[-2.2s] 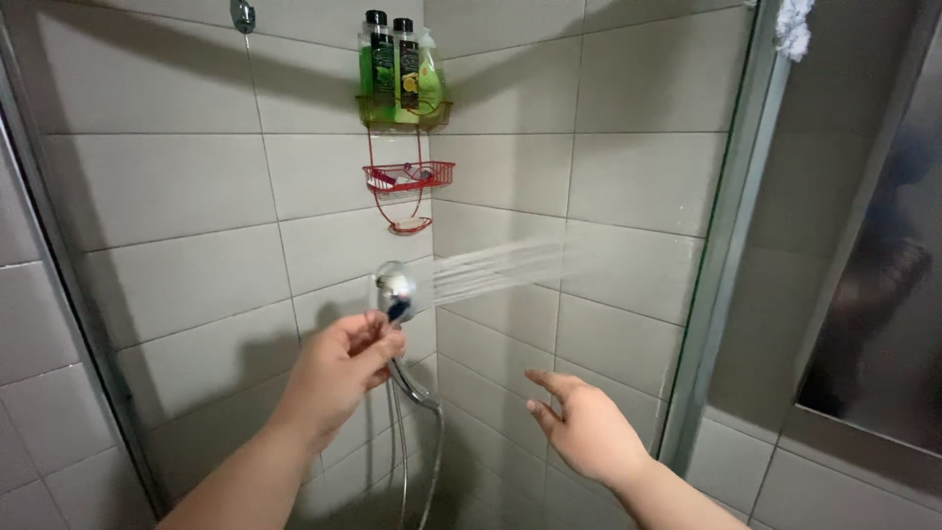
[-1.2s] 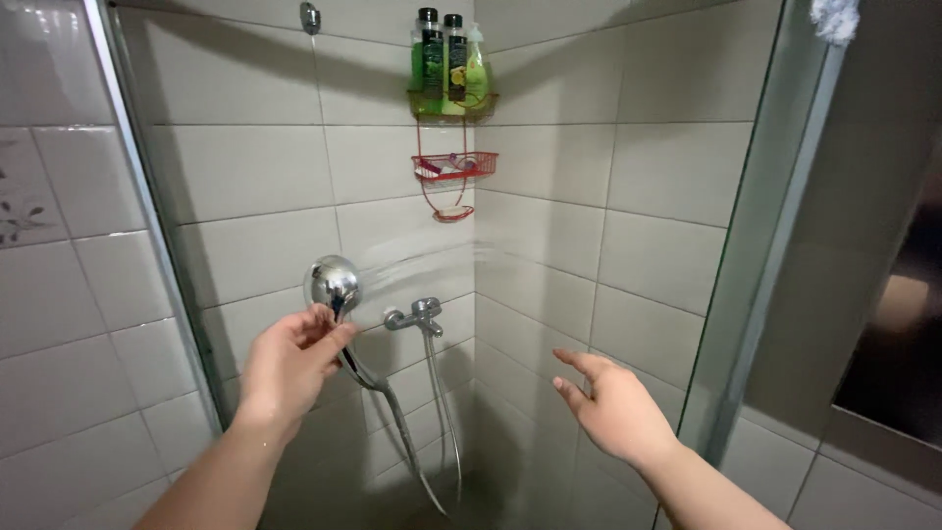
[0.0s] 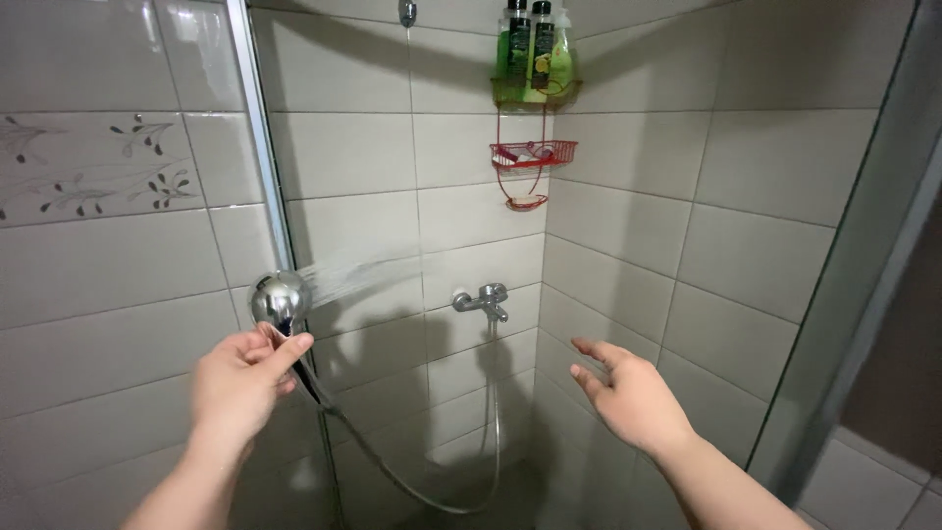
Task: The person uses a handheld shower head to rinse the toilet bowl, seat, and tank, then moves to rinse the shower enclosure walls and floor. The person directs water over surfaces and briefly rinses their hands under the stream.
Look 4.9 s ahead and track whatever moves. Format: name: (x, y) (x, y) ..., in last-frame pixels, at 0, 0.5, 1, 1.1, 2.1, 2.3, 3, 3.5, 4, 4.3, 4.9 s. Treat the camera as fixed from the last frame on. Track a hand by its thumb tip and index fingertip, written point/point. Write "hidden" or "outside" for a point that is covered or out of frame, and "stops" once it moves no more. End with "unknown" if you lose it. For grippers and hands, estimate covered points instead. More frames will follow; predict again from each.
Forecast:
chrome handheld shower head: (280, 308) (303, 354) (329, 402) (330, 418) (516, 478) (589, 495) outside outside outside (431, 516) (403, 416)
left hand: (304, 337)/(270, 365) (331, 382)/(309, 411) (341, 439)/(314, 483) (342, 453)/(325, 491) (263, 481)/(276, 466) (268, 490)/(291, 473) outside outside outside outside (417, 434)/(406, 449)
right hand: (578, 368)/(575, 343) (474, 409)/(467, 391) (338, 510)/(350, 474) (332, 517)/(357, 509) outside outside outside outside outside (463, 464)/(450, 486) (470, 366)/(475, 374)

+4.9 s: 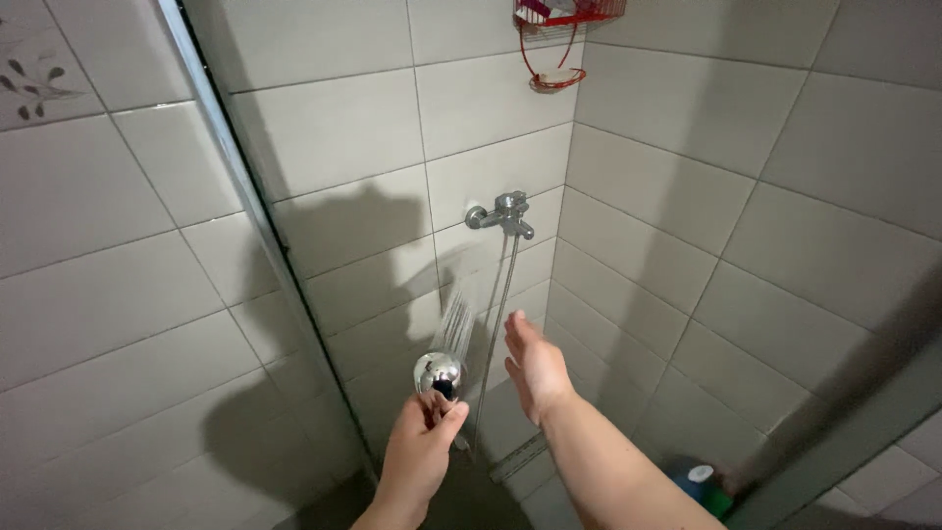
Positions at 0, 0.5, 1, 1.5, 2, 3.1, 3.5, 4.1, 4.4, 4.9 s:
chrome handheld shower head: (439, 380) (449, 310) (478, 253) (487, 253) (499, 251) (503, 252) (504, 248) (488, 265) (469, 299) (447, 353)
left hand: (459, 401)/(447, 418) (465, 328)/(458, 336) (491, 269)/(487, 274) (500, 270)/(493, 271) (515, 267)/(506, 269) (516, 268)/(508, 270) (516, 264)/(509, 268) (501, 286)/(494, 288) (482, 319)/(473, 328) (463, 382)/(446, 394)
right hand: (517, 315)/(515, 317) (483, 261)/(467, 267) (504, 217)/(528, 212) (501, 218)/(503, 224) (499, 220)/(506, 211) (527, 237)/(526, 238) (520, 215)/(519, 218) (518, 246)/(517, 251) (523, 284)/(523, 275) (491, 356)/(480, 338)

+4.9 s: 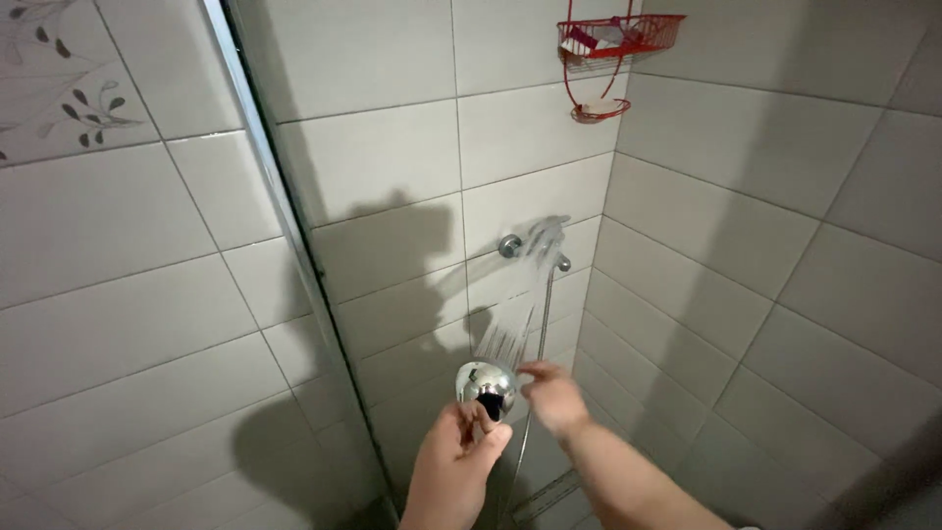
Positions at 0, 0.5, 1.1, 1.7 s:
chrome handheld shower head: (486, 393) (492, 420) outside outside
left hand: (501, 426)/(483, 438) (511, 464)/(494, 475) outside outside
right hand: (526, 393)/(514, 373) (505, 473)/(495, 480) outside outside

